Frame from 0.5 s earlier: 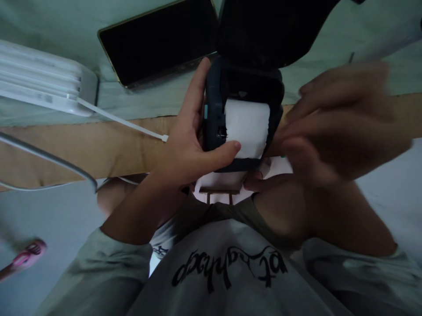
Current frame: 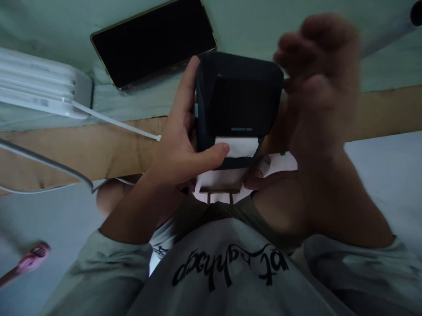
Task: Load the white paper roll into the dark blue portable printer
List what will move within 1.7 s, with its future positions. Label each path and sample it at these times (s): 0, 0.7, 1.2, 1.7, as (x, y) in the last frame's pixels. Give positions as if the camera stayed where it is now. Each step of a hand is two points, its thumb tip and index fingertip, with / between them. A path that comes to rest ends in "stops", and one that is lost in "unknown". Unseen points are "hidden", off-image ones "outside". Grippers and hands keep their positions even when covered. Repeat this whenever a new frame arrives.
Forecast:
right hand: (314, 89)/(305, 25) (260, 129)/(284, 43) (256, 130)/(282, 40) (260, 129)/(285, 42)

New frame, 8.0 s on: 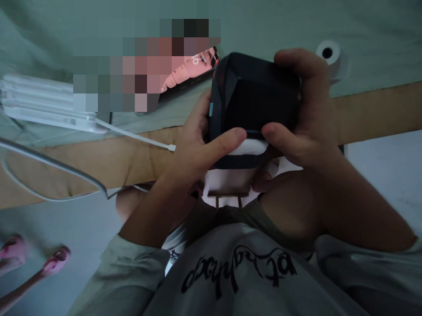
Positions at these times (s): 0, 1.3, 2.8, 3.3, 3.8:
dark blue portable printer: (252, 107) (252, 110) (248, 120) (253, 111) (252, 111)
thin white paper roll: (249, 147) (247, 150) (276, 132) (341, 79) (387, 43)
left hand: (245, 133)/(239, 90) (207, 97)/(232, 94) (235, 115)/(246, 101) (233, 105)/(242, 97) (234, 105)/(242, 95)
right hand: (260, 138)/(279, 56) (270, 146)/(274, 61) (282, 144)/(286, 90) unknown

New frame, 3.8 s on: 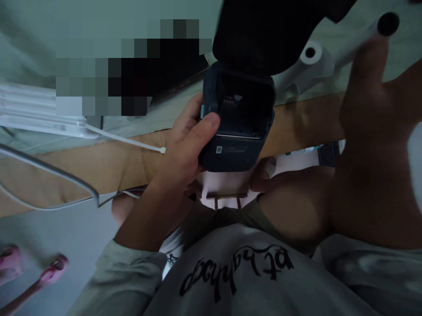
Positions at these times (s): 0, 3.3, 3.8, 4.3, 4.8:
thick white paper roll: (315, 60) (240, 150) (238, 151) (233, 154) (238, 120)
left hand: (218, 107)/(228, 97) (231, 126)/(222, 95) (194, 98)/(222, 99) (197, 99)/(216, 111) (213, 105)/(226, 105)
right hand: (361, 65)/outside (250, 137)/(255, 68) (265, 131)/(266, 58) (251, 160)/(263, 63) (362, 38)/(333, 31)

